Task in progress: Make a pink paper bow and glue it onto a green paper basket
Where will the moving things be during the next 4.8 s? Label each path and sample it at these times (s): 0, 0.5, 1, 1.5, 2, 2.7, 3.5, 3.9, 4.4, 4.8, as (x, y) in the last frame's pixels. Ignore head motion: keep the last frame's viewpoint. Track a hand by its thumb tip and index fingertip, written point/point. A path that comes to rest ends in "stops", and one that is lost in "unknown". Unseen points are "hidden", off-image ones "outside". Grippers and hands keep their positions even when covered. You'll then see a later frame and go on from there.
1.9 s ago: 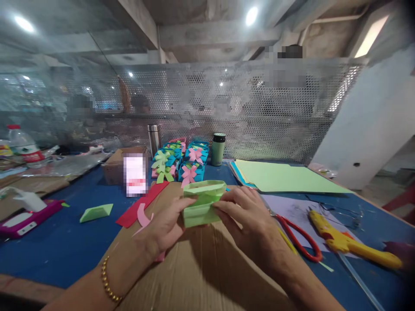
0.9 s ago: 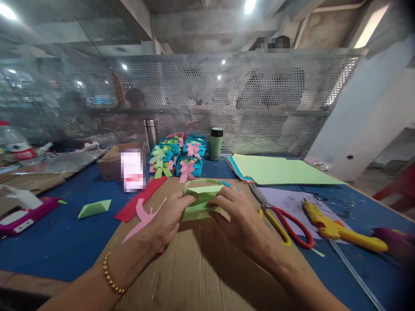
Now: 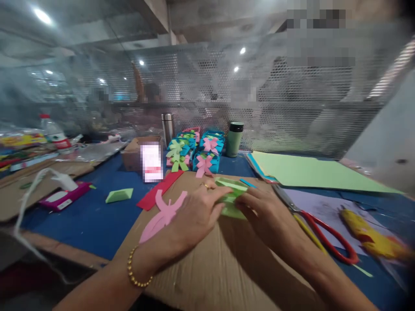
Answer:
green paper basket: (231, 198) (228, 202) (230, 206) (238, 209) (236, 213) (235, 219) (232, 224) (230, 222) (217, 181) (211, 180)
left hand: (223, 204)/(237, 198) (220, 206)/(224, 214) (219, 206)/(225, 206) (222, 211)/(229, 210) (220, 210)/(224, 214) (217, 208)/(221, 211) (214, 206)/(215, 212) (213, 209)/(214, 216) (203, 175)/(207, 178) (158, 189)/(152, 202)
right hand: (237, 202)/(234, 210) (234, 205)/(232, 213) (246, 194)/(240, 200) (243, 195)/(237, 195) (239, 202)/(235, 202) (237, 207)/(233, 209) (232, 211)/(229, 213) (234, 218)/(224, 209) (245, 189)/(241, 188) (199, 212)/(198, 221)

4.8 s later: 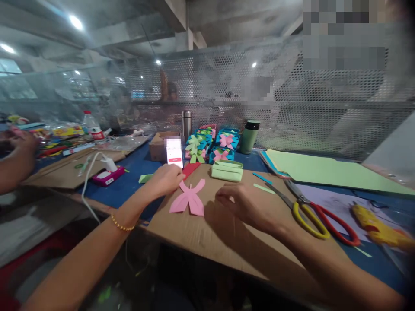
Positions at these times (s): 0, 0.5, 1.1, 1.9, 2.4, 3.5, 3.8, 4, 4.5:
pink paper bow cutout: hidden hidden (195, 193) (203, 185) (207, 186) (239, 215) stops
stack of pink paper bow cutouts: (189, 197) (189, 198) (190, 195) (197, 187) (195, 186) (180, 190) stops
left hand: (184, 174)/(179, 184) (183, 200)/(177, 195) (194, 190)/(186, 194) (199, 176)/(197, 184) (195, 177)/(194, 183) (231, 226)/(237, 222) (228, 226)/(235, 221) (227, 228)/(237, 221) (222, 230)/(234, 225)
right hand: (219, 195)/(217, 201) (186, 188)/(188, 184) (195, 182)/(191, 180) (202, 175)/(203, 180) (205, 175)/(209, 181) (235, 203)/(241, 208) (299, 206)/(295, 210) (321, 214)/(326, 225) (357, 232)/(359, 226)

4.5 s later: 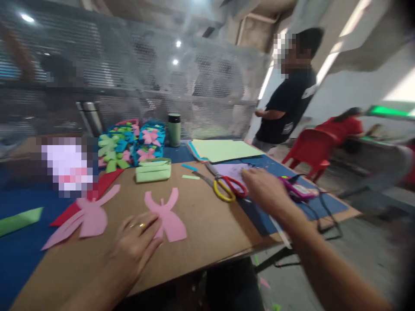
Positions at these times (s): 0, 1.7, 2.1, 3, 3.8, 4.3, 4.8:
yellow hot glue gun: hidden (187, 205) (178, 204) (178, 203) (179, 205) stops
left hand: (151, 239)/(163, 226) (163, 237)/(165, 224) (163, 235)/(165, 223) (164, 235)/(167, 223) (162, 235)/(166, 224) (142, 199)/(139, 210) (151, 199)/(147, 199)
right hand: (242, 187)/(242, 182) (208, 221)/(208, 225) (201, 218)/(202, 223) (201, 224)/(199, 226) unknown

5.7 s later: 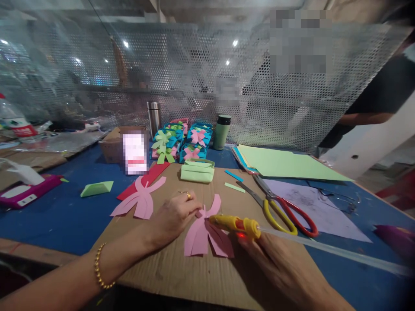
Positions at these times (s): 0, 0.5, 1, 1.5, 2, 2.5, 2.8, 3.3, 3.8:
left hand: (198, 208)/(202, 212) (200, 213)/(201, 218) (200, 214)/(201, 219) (200, 214)/(203, 221) (198, 209)/(202, 215) (192, 228)/(202, 234) (192, 228)/(202, 233) (194, 227)/(205, 226) (192, 226)/(200, 227)
right hand: (245, 254)/(243, 254) (246, 253)/(242, 253) (248, 248)/(245, 251) (242, 244)/(243, 252) (242, 243)/(241, 248) (242, 241)/(245, 253) (242, 241)/(240, 250) (243, 248)/(239, 250) (237, 236)/(243, 255)

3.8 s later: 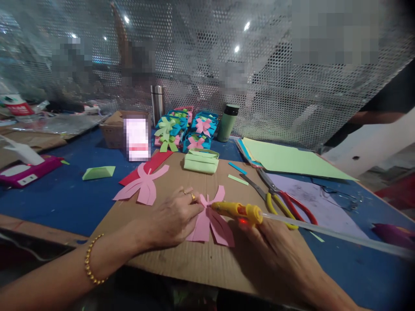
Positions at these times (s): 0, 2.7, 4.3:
yellow hot glue gun: (239, 211) hidden (291, 204)
left hand: (196, 214)/(204, 216) (195, 214)/(208, 218) (223, 208)/(217, 207)

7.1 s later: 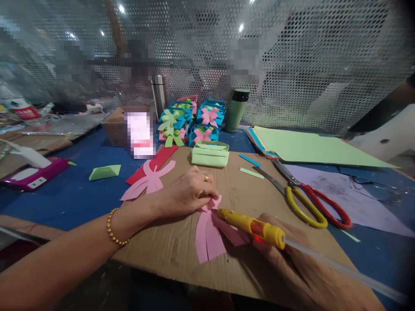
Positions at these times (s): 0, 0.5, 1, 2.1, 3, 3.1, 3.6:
left hand: (211, 197)/(218, 201) (212, 200)/(213, 208) (211, 201)/(208, 211) (199, 208)/(202, 206) stops

